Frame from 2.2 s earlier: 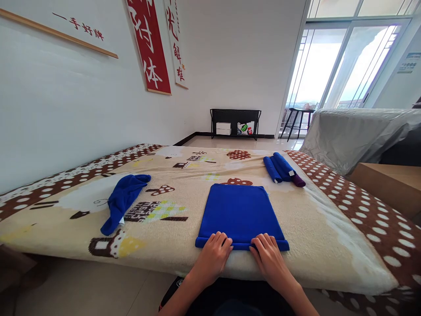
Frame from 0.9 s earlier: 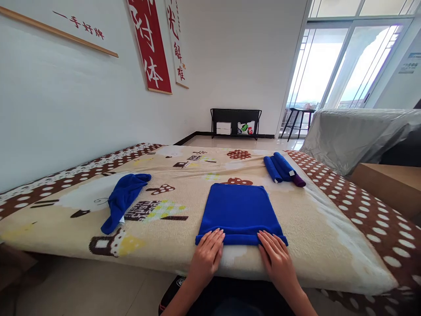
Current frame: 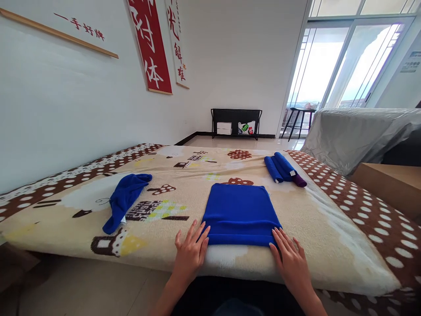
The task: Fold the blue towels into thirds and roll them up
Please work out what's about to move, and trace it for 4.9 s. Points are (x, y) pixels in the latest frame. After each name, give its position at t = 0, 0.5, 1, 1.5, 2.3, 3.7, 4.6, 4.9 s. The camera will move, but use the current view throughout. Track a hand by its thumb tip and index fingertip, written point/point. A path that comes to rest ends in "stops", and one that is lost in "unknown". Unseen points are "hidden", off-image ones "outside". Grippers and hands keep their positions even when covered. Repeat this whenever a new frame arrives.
left hand: (206, 240)/(212, 227) (242, 242)/(247, 227) (206, 235)/(211, 222) (197, 243)/(209, 234) (196, 246)/(201, 246) (230, 242)/(233, 227) (210, 231)/(212, 218) (205, 247)/(216, 233)
right hand: (271, 247)/(273, 231) (245, 245)/(240, 230) (274, 243)/(273, 227) (284, 251)/(278, 239) (291, 252)/(287, 249) (259, 242)/(259, 227) (277, 235)/(274, 223) (284, 252)/(273, 238)

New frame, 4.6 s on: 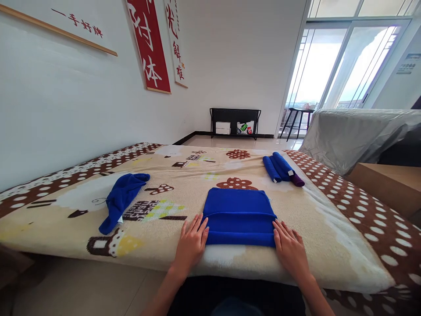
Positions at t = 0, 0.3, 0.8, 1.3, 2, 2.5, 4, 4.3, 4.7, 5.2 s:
blue towel: (239, 217) (239, 217) (239, 216) (238, 220) (238, 219) (238, 218) (237, 225) stops
left hand: (208, 230)/(210, 218) (203, 247)/(214, 233) (203, 240)/(213, 233) (211, 237)/(223, 231) (223, 233)/(226, 224) (213, 229)/(215, 218) (215, 239)/(226, 231) (230, 240)/(234, 229) (216, 237)/(220, 226) (217, 235)/(219, 224)
right hand: (275, 234)/(272, 222) (282, 251)/(271, 237) (276, 241)/(270, 236) (261, 240)/(249, 228) (252, 234)/(249, 224) (269, 231)/(267, 220) (260, 241)/(248, 230) (250, 239)/(246, 227) (264, 235)/(259, 226) (259, 234)/(261, 223)

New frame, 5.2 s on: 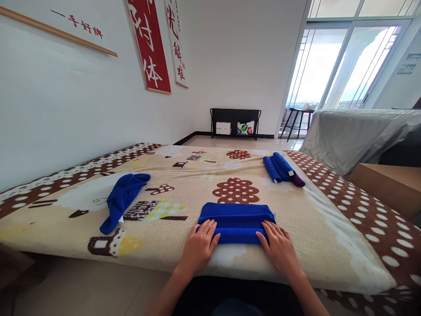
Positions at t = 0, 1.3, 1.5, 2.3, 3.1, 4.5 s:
left hand: (218, 236)/(219, 224) (228, 230)/(230, 221) (234, 226)/(234, 219) (200, 243)/(214, 230) (216, 233)/(224, 230) (211, 221)/(211, 215)
right hand: (259, 235)/(261, 223) (250, 234)/(243, 224) (246, 227)/(244, 220) (281, 245)/(273, 232) (264, 235)/(254, 228) (266, 225)/(266, 219)

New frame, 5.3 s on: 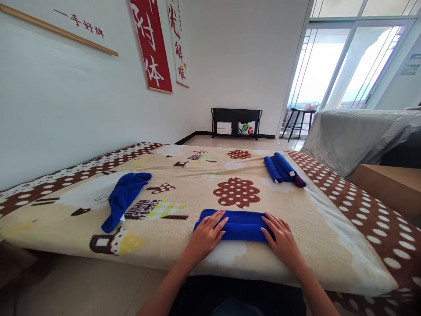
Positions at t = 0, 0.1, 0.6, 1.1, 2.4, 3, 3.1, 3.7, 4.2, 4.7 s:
blue towel: (239, 226) (238, 226) (239, 226) (240, 233) (240, 227) (238, 224) (237, 224) (258, 205) (250, 206) (249, 202)
left hand: (223, 232)/(229, 221) (211, 237)/(220, 226) (206, 232)/(217, 224) (226, 234)/(234, 227) (220, 234)/(224, 218) (206, 229)/(208, 216) (205, 229)/(206, 217) (237, 246)/(236, 240) (251, 252)/(245, 245) (248, 245)/(244, 236)
right hand: (265, 231)/(262, 220) (275, 239)/(269, 227) (277, 238)/(269, 229) (260, 239)/(248, 224) (265, 238)/(263, 220) (274, 235)/(268, 222) (275, 234)/(270, 223) (266, 182)/(272, 176) (244, 179)/(252, 174) (244, 180)/(253, 173)

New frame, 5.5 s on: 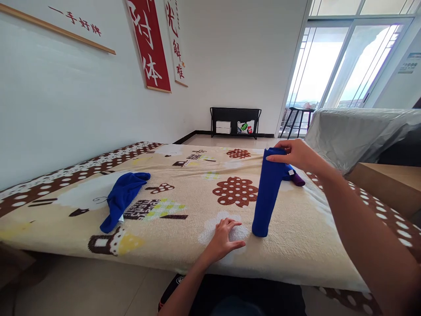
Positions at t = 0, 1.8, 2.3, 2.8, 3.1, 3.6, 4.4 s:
blue towel: (268, 192) (340, 155) (339, 172) (339, 191) (339, 205) stops
blue towel: (123, 195) (123, 195) (123, 195) (128, 190) (140, 188) (221, 209) (227, 217)
left hand: (247, 246)/(244, 226) (245, 245)/(247, 235) (150, 204)/(141, 198) (126, 210)/(114, 209) (145, 197)/(140, 194) (238, 218)/(239, 217) (251, 239)/(248, 239)
right hand: (267, 159)/(271, 157) (353, 139)/(366, 142) unknown

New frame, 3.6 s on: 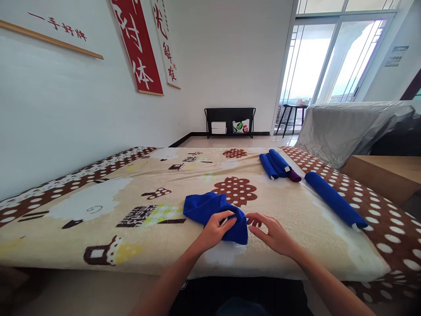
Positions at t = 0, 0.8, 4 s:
blue towel: (214, 212) (221, 219) (234, 241)
left hand: (234, 218)/(236, 217) (248, 239)/(246, 238) (140, 217)/(137, 214)
right hand: (252, 229)/(246, 219) (248, 233)/(249, 237) (341, 209)/(337, 203)

